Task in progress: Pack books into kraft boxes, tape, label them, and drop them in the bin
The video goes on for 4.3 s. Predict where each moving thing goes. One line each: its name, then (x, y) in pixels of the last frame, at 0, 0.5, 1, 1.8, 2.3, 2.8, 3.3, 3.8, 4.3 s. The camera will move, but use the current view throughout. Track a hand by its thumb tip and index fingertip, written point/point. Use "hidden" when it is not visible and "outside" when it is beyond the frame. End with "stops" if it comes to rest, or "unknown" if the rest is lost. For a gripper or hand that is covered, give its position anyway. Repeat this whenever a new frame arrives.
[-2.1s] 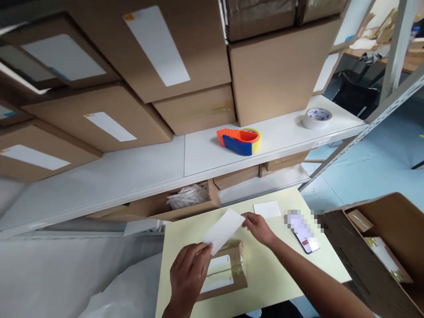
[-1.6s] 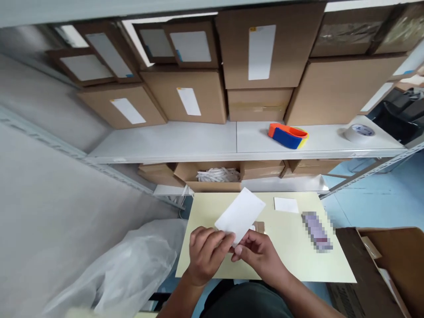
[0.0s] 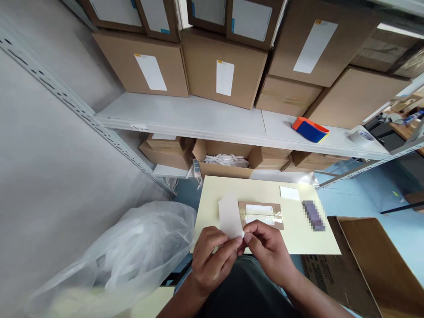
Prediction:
white adhesive label: (231, 216) (218, 223) (232, 221) (199, 232) (164, 229) (186, 223) (211, 216) (232, 217) (265, 231)
label backing paper: hidden hidden hidden (223, 231) (244, 170) hidden hidden hidden hidden
left hand: (231, 239)/(241, 240) (217, 246)/(225, 246) (220, 250)/(226, 250) (184, 223)/(187, 228) (156, 229)/(156, 242) unknown
right hand: (244, 234)/(242, 242) (230, 241)/(230, 250) (228, 249)/(228, 256) (239, 236)/(240, 243) (246, 171)/(246, 173) (228, 169)/(227, 169) (290, 223)/(283, 216) (284, 207)/(282, 208) (277, 232)/(274, 232)

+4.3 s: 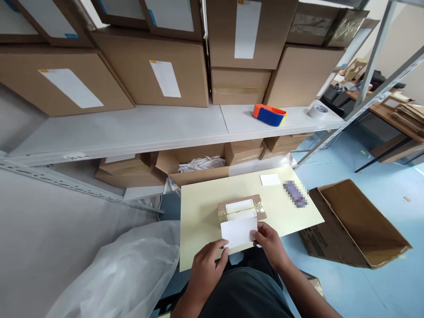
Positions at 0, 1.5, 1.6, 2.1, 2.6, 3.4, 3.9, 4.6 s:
white adhesive label: (238, 232) (239, 207) (239, 206) (239, 208) (238, 206) (230, 213) (327, 224) (370, 213)
small taped kraft box: (241, 210) (241, 210) (241, 210) (241, 210) (241, 210) (240, 213) (354, 216) (379, 213)
left hand: (225, 248)/(228, 243) (243, 224)/(248, 211) (244, 224)/(249, 209) (241, 224)/(243, 207) (236, 225)/(241, 208) (243, 212)/(230, 207) unknown
right hand: (251, 229)/(250, 229) (253, 221)/(246, 207) (249, 223)/(241, 208) (247, 223)/(246, 206) (241, 221)/(242, 204) (266, 214)/(270, 200) (414, 247)/(412, 238) outside

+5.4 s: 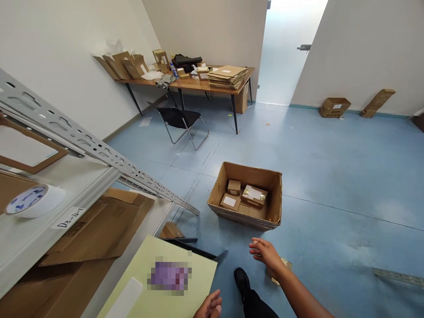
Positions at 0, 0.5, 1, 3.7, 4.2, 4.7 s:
right hand: (254, 240)/(250, 239) (201, 297)/(201, 286) outside unknown

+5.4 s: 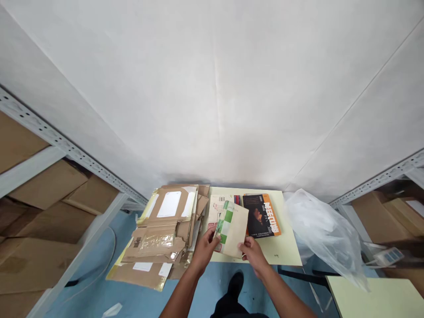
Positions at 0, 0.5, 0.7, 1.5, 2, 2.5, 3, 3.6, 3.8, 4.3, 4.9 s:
green and white checkered book: (231, 229) (337, 313) outside outside outside outside outside outside outside outside outside
left hand: (223, 235)/(225, 228) (351, 286)/(326, 251) outside outside outside outside unknown
right hand: (238, 243)/(240, 240) (388, 316)/(395, 311) outside outside unknown

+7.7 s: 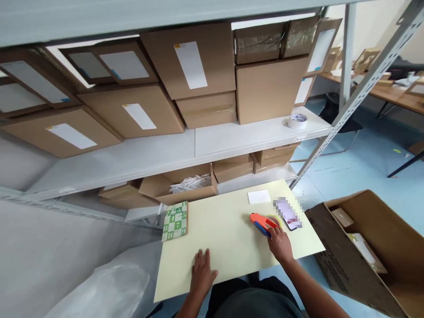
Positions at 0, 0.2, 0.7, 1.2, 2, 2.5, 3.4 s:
orange and blue tape dispenser: (266, 225) (272, 227) stops
white foam wrapping sheet: hidden hidden hidden hidden outside outside (179, 270)
large translucent plastic bag: (113, 287) (113, 287) (113, 287) (113, 287) outside outside (86, 278)
left hand: (212, 272)/(207, 251) (214, 279)/(208, 253) (195, 287)/(200, 272) outside outside outside outside/(113, 305)
right hand: (272, 235)/(267, 229) (274, 238)/(270, 232) (259, 248)/(260, 236) (169, 287)/(171, 276) outside outside (225, 250)/(229, 239)

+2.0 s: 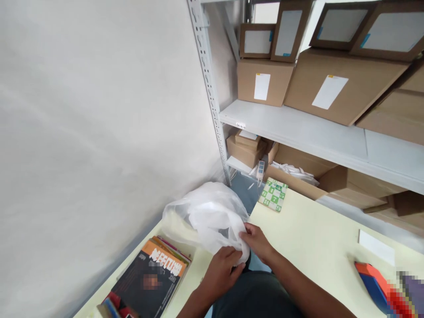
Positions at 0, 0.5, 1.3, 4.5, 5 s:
white foam wrapping sheet: (222, 228) (238, 233) (331, 248) hidden hidden
large translucent plastic bag: (202, 216) (202, 213) (269, 193) stops
left hand: (241, 262)/(243, 259) (213, 224)/(212, 214) (263, 228)/(270, 223) unknown
right hand: (239, 231)/(236, 227) (262, 237)/(260, 241) (390, 278)/(389, 268) unknown

